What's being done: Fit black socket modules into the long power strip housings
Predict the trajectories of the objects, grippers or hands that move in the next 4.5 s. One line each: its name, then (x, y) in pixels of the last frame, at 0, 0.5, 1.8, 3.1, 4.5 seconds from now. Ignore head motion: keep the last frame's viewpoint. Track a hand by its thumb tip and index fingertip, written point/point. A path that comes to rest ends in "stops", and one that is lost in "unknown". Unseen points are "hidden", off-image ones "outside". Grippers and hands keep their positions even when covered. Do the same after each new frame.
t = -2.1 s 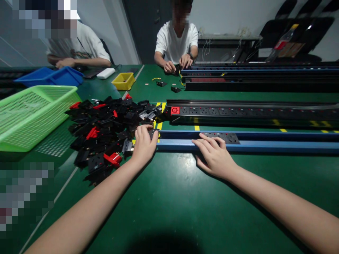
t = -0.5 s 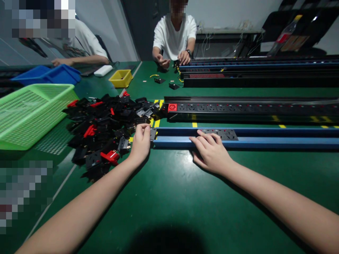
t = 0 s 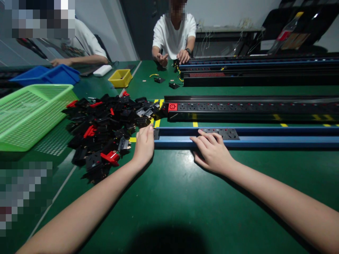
black socket module: (156, 133) (160, 133) (184, 134) (194, 136) (194, 134)
left hand: (149, 127)/(154, 126) (166, 134)/(160, 125) (169, 142)/(175, 132) (169, 142)/(172, 131) (165, 137)/(164, 128)
right hand: (195, 152)/(191, 139) (196, 152)/(191, 139) (193, 157)/(182, 142) (190, 146)/(187, 131) (193, 146)/(188, 136)

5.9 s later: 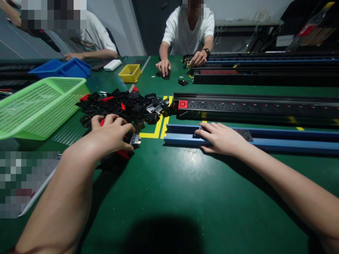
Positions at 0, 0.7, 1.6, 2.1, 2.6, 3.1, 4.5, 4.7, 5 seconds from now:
black socket module: (134, 139) (152, 117) (157, 124) (159, 128) (161, 131) (164, 132) stops
left hand: (132, 147)/(133, 133) (160, 131)/(149, 115) (167, 128)/(153, 116) (158, 123)/(158, 119) (158, 125)/(160, 122) (162, 126)/(164, 126) (159, 125)/(160, 124) (157, 124)/(162, 126) (161, 124)/(164, 123)

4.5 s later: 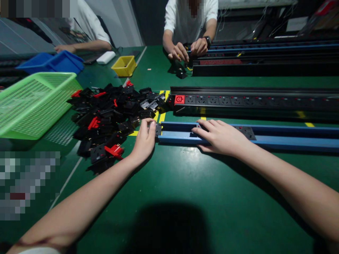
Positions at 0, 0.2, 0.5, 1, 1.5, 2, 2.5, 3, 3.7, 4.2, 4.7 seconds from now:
black socket module: (157, 130) (156, 131) (158, 129) (156, 130) (157, 129) (159, 128) (162, 129) (167, 129) (189, 130) stops
left hand: (153, 122)/(155, 122) (151, 122)/(157, 123) (155, 122)/(159, 120) (152, 121)/(155, 122) (151, 121)/(155, 121) (153, 123)/(159, 121) (166, 130)/(162, 117) (167, 130)/(163, 117) (174, 143)/(182, 134) (174, 143)/(181, 134) (158, 136)/(157, 125)
right hand: (200, 143)/(195, 131) (200, 144)/(195, 131) (200, 144)/(195, 130) (200, 144)/(195, 130) (200, 144)/(194, 131) (200, 144)/(194, 131) (200, 144)/(193, 117) (191, 145)/(192, 126) (192, 146)/(183, 119) (193, 146)/(182, 117) (192, 145)/(179, 128)

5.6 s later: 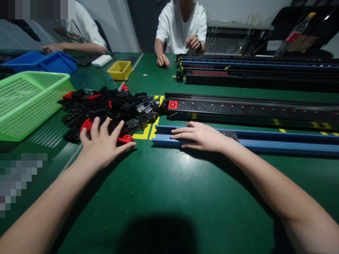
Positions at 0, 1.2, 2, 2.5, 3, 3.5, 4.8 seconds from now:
left hand: (134, 144)/(125, 124) (153, 132)/(152, 125) (157, 133)/(154, 124) (150, 131)/(148, 122) (158, 134)/(146, 119) (152, 132)/(142, 118) (149, 124)/(151, 123)
right hand: (183, 147)/(172, 137) (183, 147)/(185, 142) stops

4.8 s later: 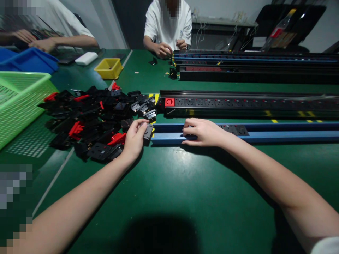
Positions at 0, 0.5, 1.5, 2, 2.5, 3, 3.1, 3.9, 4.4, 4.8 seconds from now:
black socket module: (148, 131) (149, 131) (150, 130) (152, 131) (155, 130) (157, 131) (157, 131) (173, 130) (181, 131) (182, 132)
left hand: (147, 123)/(149, 122) (144, 124)/(146, 123) (154, 128)/(148, 119) (158, 131)/(152, 120) (160, 131)/(154, 119) (161, 132)/(153, 118) (162, 132)/(154, 118) (163, 133)/(165, 134) (167, 137)/(173, 135) (168, 140)/(174, 135)
right hand: (184, 144)/(185, 138) (184, 143)/(186, 138) (184, 144)/(186, 137) (184, 144)/(186, 137) (184, 144)/(186, 137) (184, 144)/(186, 137) (184, 144)/(185, 137) (185, 145)/(175, 120) (185, 144)/(174, 121) (184, 144)/(173, 122)

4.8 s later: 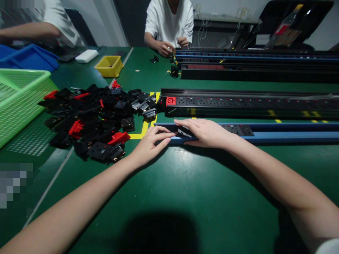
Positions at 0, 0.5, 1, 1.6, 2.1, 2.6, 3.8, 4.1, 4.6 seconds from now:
left hand: (170, 140)/(176, 135) (169, 138)/(170, 139) (151, 125)/(154, 126) (154, 126)/(155, 127) (150, 125)/(149, 120) (149, 125)/(152, 117) (146, 123)/(148, 124) (148, 125)/(150, 119) (151, 126)/(155, 118)
right hand: (186, 143)/(175, 122) (185, 143)/(176, 120) (186, 143)/(175, 133) (185, 143)/(184, 136) stops

